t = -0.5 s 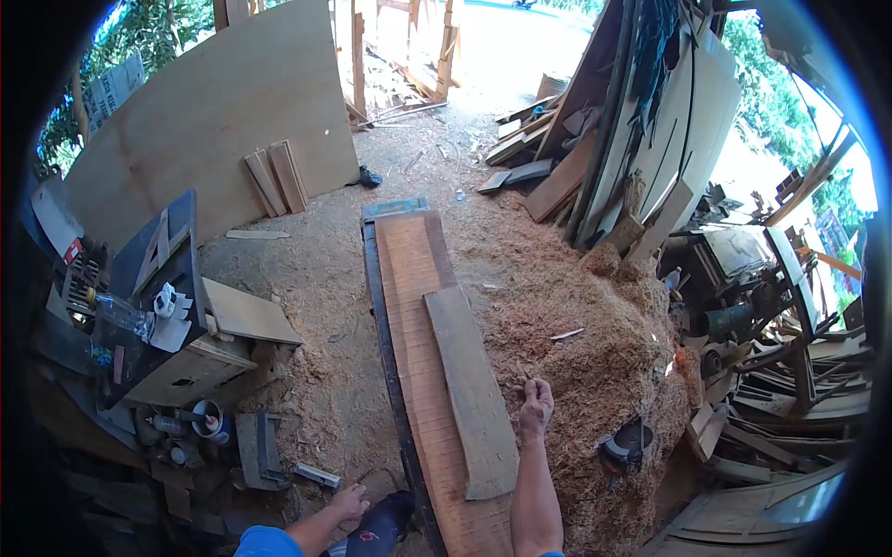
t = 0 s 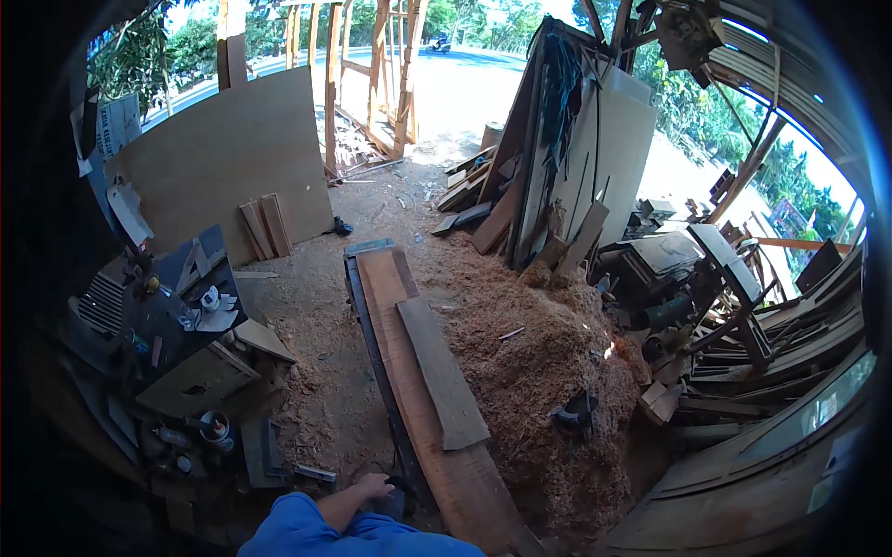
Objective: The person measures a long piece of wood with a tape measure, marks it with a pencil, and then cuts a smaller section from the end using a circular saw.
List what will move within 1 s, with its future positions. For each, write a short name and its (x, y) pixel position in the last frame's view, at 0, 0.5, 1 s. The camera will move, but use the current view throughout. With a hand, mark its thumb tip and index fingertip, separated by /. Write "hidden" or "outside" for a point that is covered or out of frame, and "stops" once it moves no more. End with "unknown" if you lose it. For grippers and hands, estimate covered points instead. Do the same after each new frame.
left hand: (393, 489)/(385, 479) (397, 522)/(391, 512) (434, 480)/(434, 471)
right hand: (480, 549)/(484, 551) outside outside

